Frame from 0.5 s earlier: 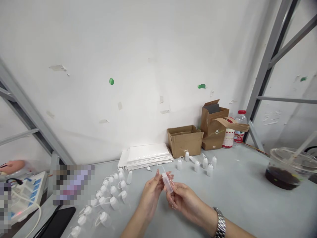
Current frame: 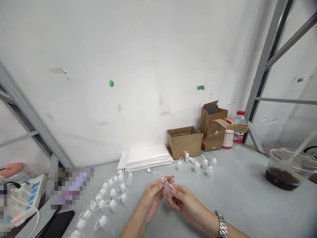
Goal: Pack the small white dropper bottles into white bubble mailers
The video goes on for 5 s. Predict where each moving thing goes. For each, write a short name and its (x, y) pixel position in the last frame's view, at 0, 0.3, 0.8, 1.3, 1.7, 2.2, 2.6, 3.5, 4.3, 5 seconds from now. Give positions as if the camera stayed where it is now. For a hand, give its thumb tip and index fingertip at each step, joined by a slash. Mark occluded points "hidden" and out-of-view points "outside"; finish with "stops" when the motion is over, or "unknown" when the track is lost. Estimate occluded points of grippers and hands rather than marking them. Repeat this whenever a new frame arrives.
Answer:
small white dropper bottle: (167, 188) (167, 189) (168, 187) (171, 181) (168, 183) (168, 184) (173, 179) (167, 186) stops
small white dropper tip: (149, 171) (149, 171) (149, 171) (149, 171) (150, 171) (150, 171) (151, 172) (162, 179) stops
left hand: (165, 179)/(171, 179) (163, 176)/(170, 178) (165, 178)/(171, 175) (152, 178)/(154, 166) (146, 179)/(152, 171) (141, 178)/(147, 175) (152, 173)/(153, 168) (162, 178)/(163, 176) (161, 175)/(160, 175) (163, 178)/(162, 177)
right hand: (171, 184)/(170, 199) (170, 184)/(167, 197) (171, 181)/(168, 196) (173, 177)/(168, 188) (171, 180)/(167, 192) (170, 179)/(166, 191) (170, 181)/(171, 185) (166, 192)/(170, 192) (167, 187)/(169, 187) (170, 180)/(168, 199)

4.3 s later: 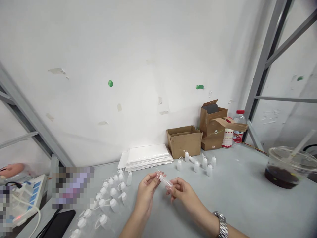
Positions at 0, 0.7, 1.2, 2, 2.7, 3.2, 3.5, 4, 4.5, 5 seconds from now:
small white dropper bottle: (166, 182) (167, 185) (167, 182) (169, 179) (173, 175) (164, 185) (167, 181) stops
small white dropper tip: (160, 177) (162, 178) (162, 176) (162, 174) (167, 170) (157, 183) (159, 178) stops
left hand: (160, 175)/(160, 174) (162, 177)/(162, 176) (162, 176)/(162, 176) (168, 180)/(168, 178) (166, 178)/(168, 181) (151, 173)/(150, 166) (154, 171)/(154, 168) (155, 171)/(156, 171) (157, 172)/(157, 173) (157, 172)/(158, 173)
right hand: (167, 186)/(169, 186) (170, 180)/(168, 198) (172, 178)/(169, 193) (173, 176)/(171, 188) (178, 172)/(177, 179) (171, 185)/(170, 191) (173, 184)/(171, 188) stops

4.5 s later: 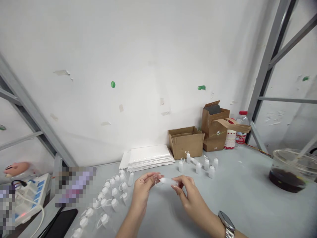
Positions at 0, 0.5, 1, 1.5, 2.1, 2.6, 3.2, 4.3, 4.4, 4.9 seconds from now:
small white dropper bottle: (168, 181) (168, 182) (166, 182) (176, 170) (194, 173) (191, 174) (191, 174) (191, 174) (191, 174) (179, 185)
small white dropper tip: (161, 180) (161, 180) (161, 179) (173, 164) hidden hidden hidden hidden hidden hidden
white bubble mailer: (149, 153) (149, 153) (149, 153) (149, 153) (153, 154) (154, 140) outside (163, 218) stops
left hand: (158, 173)/(158, 174) (158, 173)/(159, 174) (159, 174)/(162, 175) (155, 165)/(155, 158) (151, 160)/(155, 154) (142, 158)/(144, 147) outside outside/(172, 215) outside/(176, 215) outside/(176, 213)
right hand: (174, 185)/(171, 185) (173, 185)/(172, 187) (172, 182)/(173, 189) (176, 175)/(174, 178) (193, 177)/(193, 178) (198, 190)/(198, 180) (193, 203)/(191, 210) (171, 187)/(166, 177) (184, 177)/(186, 165) (178, 177)/(179, 181)

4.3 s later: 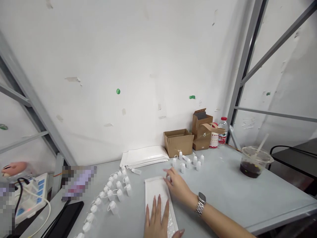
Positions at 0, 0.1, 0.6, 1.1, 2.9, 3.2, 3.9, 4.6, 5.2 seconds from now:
small white dropper bottle: (183, 168) (183, 168) (173, 176) (162, 173) (164, 173) hidden hidden hidden hidden
small white dropper bottle: (188, 163) (188, 163) (188, 163) (188, 163) (188, 163) (188, 163) (188, 163) (188, 163) (177, 165)
left hand: (176, 226)/(168, 201) (178, 225)/(170, 201) (180, 221)/(171, 200) (178, 219)/(169, 198) (178, 219)/(169, 197) (178, 219)/(169, 197) (177, 220)/(166, 195) (179, 218)/(165, 197) (180, 220)/(165, 196)
right hand: (167, 178)/(163, 171) (177, 169)/(179, 160) (173, 169)/(173, 172) (161, 168)/(161, 172) (161, 177)/(161, 174) (160, 178)/(165, 183) (169, 157)/(168, 160) (150, 175)/(153, 175) (171, 161)/(171, 158)

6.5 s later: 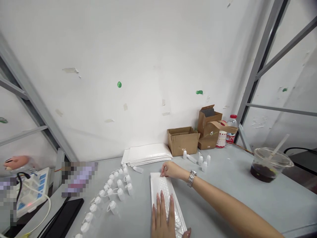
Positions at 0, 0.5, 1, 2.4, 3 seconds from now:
white bubble mailer: (165, 200) (167, 201) (160, 165) (172, 206) (177, 200)
left hand: (181, 222)/(170, 197) (180, 220)/(166, 196) (168, 180)/(154, 165) (155, 170)/(156, 171) (181, 193)/(178, 175)
right hand: (161, 174)/(163, 174) (160, 177)/(169, 182) (167, 162)/(167, 144) (170, 172)/(170, 176) (177, 174)/(173, 174)

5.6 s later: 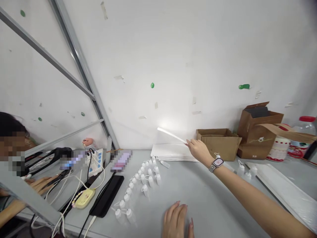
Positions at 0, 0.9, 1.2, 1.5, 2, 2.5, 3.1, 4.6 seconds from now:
white bubble mailer: (173, 136) (184, 196) (191, 214) (193, 213) (189, 205) (183, 194) (196, 195) (193, 201)
small white dropper bottle: (158, 178) (158, 178) (158, 178) (158, 178) (196, 167) (215, 202) (210, 216) (202, 175)
left hand: (188, 221)/(187, 207) (187, 195)/(186, 193) (179, 200)/(173, 183) (192, 222)/(184, 199) unknown
right hand: (187, 144)/(187, 142) (179, 209)/(170, 204) (166, 172)/(164, 170) (156, 179)/(156, 175) (198, 157)/(198, 161) (207, 188)/(209, 189) (209, 209)/(213, 215) (204, 165)/(206, 171)

